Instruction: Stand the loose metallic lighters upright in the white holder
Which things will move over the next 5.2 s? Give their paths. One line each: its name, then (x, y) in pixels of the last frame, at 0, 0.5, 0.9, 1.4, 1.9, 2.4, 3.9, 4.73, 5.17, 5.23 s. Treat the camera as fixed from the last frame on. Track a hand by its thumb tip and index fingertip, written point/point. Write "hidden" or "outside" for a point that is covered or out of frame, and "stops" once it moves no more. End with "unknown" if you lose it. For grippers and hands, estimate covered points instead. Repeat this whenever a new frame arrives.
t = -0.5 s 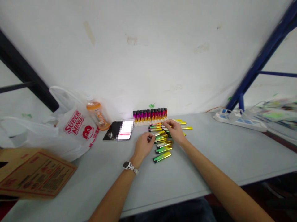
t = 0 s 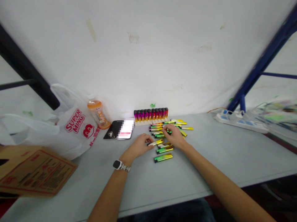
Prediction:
green-gold metallic lighter: (155, 143) (156, 133) (164, 131) (168, 133) (169, 132) (170, 130) (168, 114) hidden hidden hidden
left hand: (154, 145)/(153, 143) (155, 135)/(153, 133) (161, 134)/(160, 129) (158, 133)/(158, 135) (158, 133)/(158, 136) (158, 133)/(158, 137) (156, 134)/(156, 138) stops
right hand: (163, 130)/(164, 133) (157, 135)/(157, 136) (163, 123)/(162, 136) (168, 125)/(167, 137) (170, 124)/(167, 135) (171, 121)/(165, 130) (169, 111)/(167, 112) (168, 123)/(166, 121) (165, 121)/(165, 119) (163, 118)/(164, 117)

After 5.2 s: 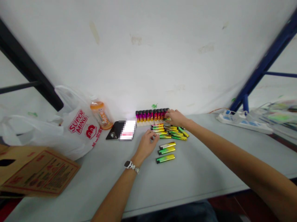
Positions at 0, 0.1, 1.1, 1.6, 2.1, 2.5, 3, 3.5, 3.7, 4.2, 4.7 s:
green-gold metallic lighter: (168, 119) (168, 116) (170, 131) (169, 132) (168, 131) (167, 130) (160, 123) (155, 117) stops
left hand: (159, 135)/(158, 140) (159, 135)/(158, 139) (160, 135)/(159, 140) (159, 136)/(159, 140) (160, 136)/(159, 140) (160, 136)/(160, 140) (160, 136)/(159, 141) (159, 136)/(159, 141) (158, 135)/(158, 140) (151, 135)/(153, 137) (153, 135)/(153, 137)
right hand: (167, 121)/(167, 120) (165, 118)/(166, 117) (170, 123)/(168, 135) (172, 122)/(167, 135) unknown

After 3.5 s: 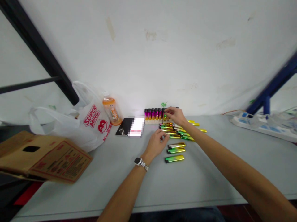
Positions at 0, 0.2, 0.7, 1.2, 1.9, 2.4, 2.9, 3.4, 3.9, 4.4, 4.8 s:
green-gold metallic lighter: hidden hidden hidden (170, 130) (179, 129) (178, 131) (180, 131) (180, 131) (167, 127) (161, 115) (161, 115)
left hand: (169, 135)/(168, 140) (168, 134)/(167, 139) (160, 133)/(161, 136) (162, 134)/(162, 136) (164, 134)/(163, 137) (165, 134)/(164, 138) (165, 135)/(164, 138) (165, 134)/(166, 137) (169, 128)/(168, 126) (161, 115)/(162, 114) (162, 114)/(163, 113)
right hand: (165, 114)/(164, 113) (165, 114)/(164, 113) (170, 125)/(166, 122) (170, 137)/(171, 135) (181, 121)/(174, 130) (179, 124)/(176, 135) (181, 122)/(176, 134) (182, 123)/(177, 134) (170, 128)/(167, 130) (175, 126)/(173, 127) (174, 126)/(172, 128)

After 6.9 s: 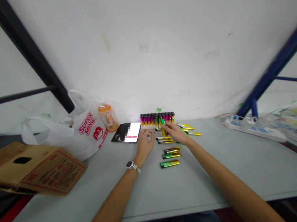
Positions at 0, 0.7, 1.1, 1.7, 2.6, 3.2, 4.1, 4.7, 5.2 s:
green-gold metallic lighter: (163, 127) (173, 132) (173, 134) (173, 135) (164, 120) stops
green-gold metallic lighter: hidden hidden hidden hidden hidden hidden hidden (178, 128) (170, 124)
left hand: (152, 134)/(154, 134) (155, 135)/(157, 135) (157, 136)/(159, 136) (157, 136)/(159, 137) (158, 136)/(158, 140) (158, 137)/(159, 141) (161, 139)/(162, 141) (167, 136)/(167, 139) (160, 133)/(161, 137)
right hand: (161, 126)/(165, 131) (173, 125)/(170, 136) unknown

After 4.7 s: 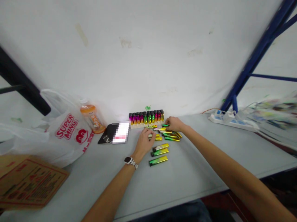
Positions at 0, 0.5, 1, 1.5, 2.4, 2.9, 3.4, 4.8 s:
green-gold metallic lighter: (167, 125) (158, 122) (160, 127) (162, 132) (161, 132) (161, 131) (157, 119) (156, 117)
left hand: (154, 134)/(155, 137) (148, 132)/(148, 136) (149, 132)/(149, 137) (151, 134)/(151, 138) (151, 134)/(151, 138) (151, 134)/(151, 139) (152, 135)/(152, 139) (167, 146)/(164, 136)
right hand: (167, 128)/(166, 125) (153, 124)/(154, 124) unknown

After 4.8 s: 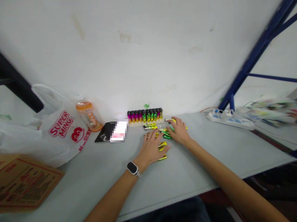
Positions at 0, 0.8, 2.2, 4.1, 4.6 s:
pile of green-gold lighters: (164, 134) (165, 135) (153, 135) (151, 138) (151, 138)
left hand: (167, 144)/(164, 134) (164, 138)/(165, 133) (148, 135)/(152, 129) (145, 126)/(151, 137) (146, 128)/(150, 137)
right hand: (168, 126)/(166, 120) (165, 130)/(164, 126) (157, 134)/(159, 134) (153, 132)/(154, 141) (153, 131)/(155, 141)

